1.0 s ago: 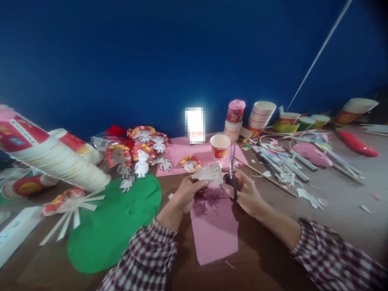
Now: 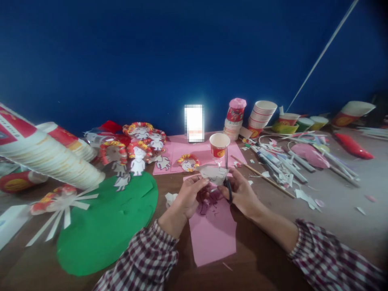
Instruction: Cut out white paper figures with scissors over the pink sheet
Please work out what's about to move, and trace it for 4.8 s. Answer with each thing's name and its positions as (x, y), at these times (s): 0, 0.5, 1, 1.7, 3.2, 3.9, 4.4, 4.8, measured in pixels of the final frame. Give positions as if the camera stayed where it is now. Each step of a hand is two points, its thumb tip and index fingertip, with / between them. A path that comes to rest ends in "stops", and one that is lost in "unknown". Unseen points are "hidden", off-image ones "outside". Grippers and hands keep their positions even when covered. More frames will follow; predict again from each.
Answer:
black-handled scissors: (227, 177) (225, 177) (229, 174) (228, 176) (228, 176) (221, 189) (215, 194) (215, 193)
white paper piece with drawn figure: (214, 174) (211, 172) (214, 172) (214, 173) (212, 172) (198, 163) stops
left hand: (210, 178)/(208, 183) (209, 177)/(207, 179) (212, 180)/(210, 182) (212, 180)/(210, 181) (210, 178)/(208, 181) (195, 168)/(194, 173) stops
right hand: (217, 189)/(222, 171) (216, 191)/(219, 175) (219, 186)/(221, 171) (217, 189)/(219, 170) (217, 188)/(220, 173) (217, 196)/(211, 189) (215, 200)/(208, 200) (216, 199)/(208, 199)

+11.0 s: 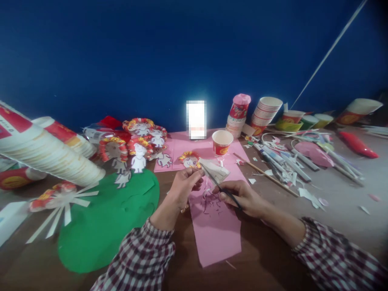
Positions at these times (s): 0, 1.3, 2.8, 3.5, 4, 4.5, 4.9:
left hand: (203, 170)/(203, 176) (204, 172)/(201, 176) (203, 172)/(201, 176) (202, 170)/(201, 173) (207, 174)/(206, 177) (208, 174)/(207, 177) (212, 176)/(211, 179)

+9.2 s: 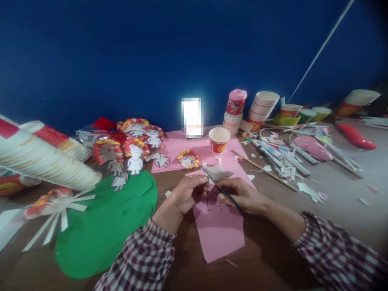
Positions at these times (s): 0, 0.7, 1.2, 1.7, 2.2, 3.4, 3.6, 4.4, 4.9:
white paper piece with drawn figure: (219, 174) (219, 174) (215, 170) (215, 171) (212, 174) (210, 171) (210, 170) (209, 165) (210, 166)
left hand: (209, 179)/(208, 181) (209, 179)/(207, 181) (205, 174)/(200, 174) (203, 170)/(199, 168) (199, 167)/(198, 162) (194, 165)/(194, 168) (196, 165)/(194, 167) (196, 167)/(193, 168) (198, 167)/(195, 168)

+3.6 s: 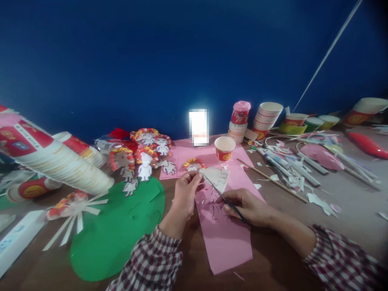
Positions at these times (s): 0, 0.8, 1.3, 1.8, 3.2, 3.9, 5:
white paper piece with drawn figure: (216, 178) (215, 173) (216, 174) (215, 173) (216, 173) (213, 171) (226, 183)
left hand: (202, 173)/(201, 175) (203, 174)/(200, 176) (205, 175)/(202, 176) (202, 174)/(200, 175) (205, 176)/(202, 178) (202, 177)/(200, 177) (212, 180)/(208, 181)

